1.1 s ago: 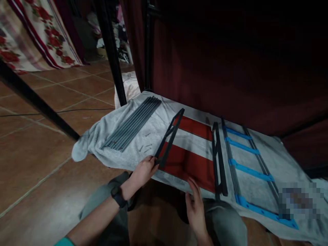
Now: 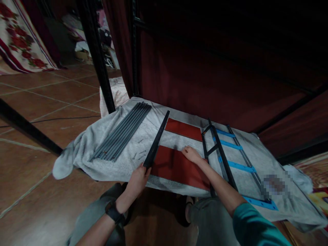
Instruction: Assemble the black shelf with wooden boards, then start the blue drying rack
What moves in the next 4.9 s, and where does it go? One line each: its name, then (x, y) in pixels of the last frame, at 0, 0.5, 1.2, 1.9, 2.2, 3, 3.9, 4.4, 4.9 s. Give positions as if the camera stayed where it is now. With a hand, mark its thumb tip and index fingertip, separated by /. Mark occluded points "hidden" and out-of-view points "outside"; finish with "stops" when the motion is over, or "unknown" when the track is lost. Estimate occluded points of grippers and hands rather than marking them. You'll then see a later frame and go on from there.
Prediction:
reddish-brown wooden board: (180, 167) (184, 174) stops
left hand: (149, 168)/(150, 168) (151, 170)/(153, 158) (148, 172)/(154, 160) (144, 175)/(150, 174) (142, 175)/(148, 173) (144, 173)/(146, 174) (144, 173)/(149, 171) (144, 174)/(151, 164) (143, 174)/(151, 168)
right hand: (183, 150)/(183, 155) (190, 168)/(188, 166) (188, 172)/(184, 168) stops

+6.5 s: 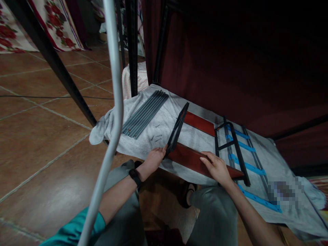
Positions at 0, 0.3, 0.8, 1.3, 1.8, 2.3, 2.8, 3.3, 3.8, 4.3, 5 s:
left hand: (160, 155)/(167, 147) (161, 155)/(167, 149) (160, 154)/(167, 149) (171, 150)/(174, 144) (159, 143)/(163, 137) (160, 141)/(163, 142) (166, 138)/(165, 136) (170, 140)/(168, 139) (171, 143)/(170, 141) stops
right hand: (203, 158)/(199, 155) (203, 158)/(200, 155) (203, 158)/(200, 154) (203, 159)/(200, 155) (203, 158)/(200, 155) (203, 158)/(200, 155) (203, 159)/(200, 155) (203, 159)/(199, 156) (202, 159)/(200, 156) (203, 159)/(200, 155) (190, 154)/(186, 147)

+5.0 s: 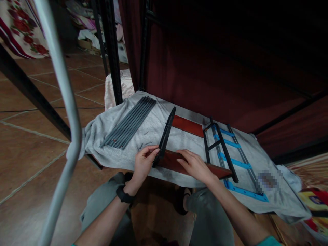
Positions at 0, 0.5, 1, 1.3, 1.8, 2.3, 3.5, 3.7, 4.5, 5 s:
right hand: (179, 160)/(175, 153) (168, 156)/(163, 150) (168, 156)/(163, 152) (168, 156)/(162, 152) (168, 155)/(163, 151) (168, 155)/(164, 151) (175, 158)/(174, 154) stops

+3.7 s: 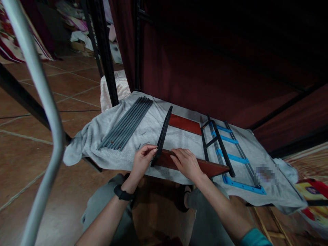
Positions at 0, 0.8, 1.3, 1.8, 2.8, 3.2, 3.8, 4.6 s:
left hand: (157, 150)/(157, 149) (158, 150)/(156, 146) (158, 150)/(156, 145) (157, 149)/(155, 143) (148, 162)/(151, 161) (148, 162)/(153, 161) (150, 161)/(155, 155) (150, 161)/(156, 157)

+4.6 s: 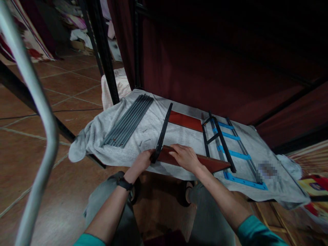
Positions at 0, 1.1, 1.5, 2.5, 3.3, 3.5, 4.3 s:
left hand: (151, 158)/(157, 154) (151, 158)/(158, 153) (151, 158)/(159, 152) (151, 157)/(158, 151) (153, 159)/(158, 156) (152, 158)/(157, 156) (152, 151)/(159, 147)

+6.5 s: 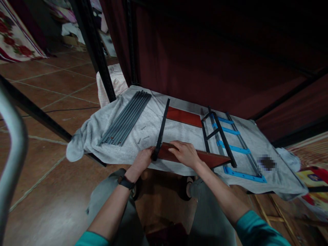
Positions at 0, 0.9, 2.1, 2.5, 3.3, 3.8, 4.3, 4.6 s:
left hand: (150, 155)/(157, 152) (151, 155)/(159, 151) (152, 155)/(159, 150) (152, 155)/(159, 150) (151, 156)/(157, 154) (153, 141)/(154, 139) (157, 143)/(156, 143) (157, 143)/(155, 141)
right hand: (169, 149)/(167, 145) (170, 149)/(167, 145) (169, 149)/(167, 145) (169, 149)/(167, 145) (169, 150)/(167, 146) (184, 158)/(179, 149) (224, 181)/(218, 176) (229, 183)/(223, 178)

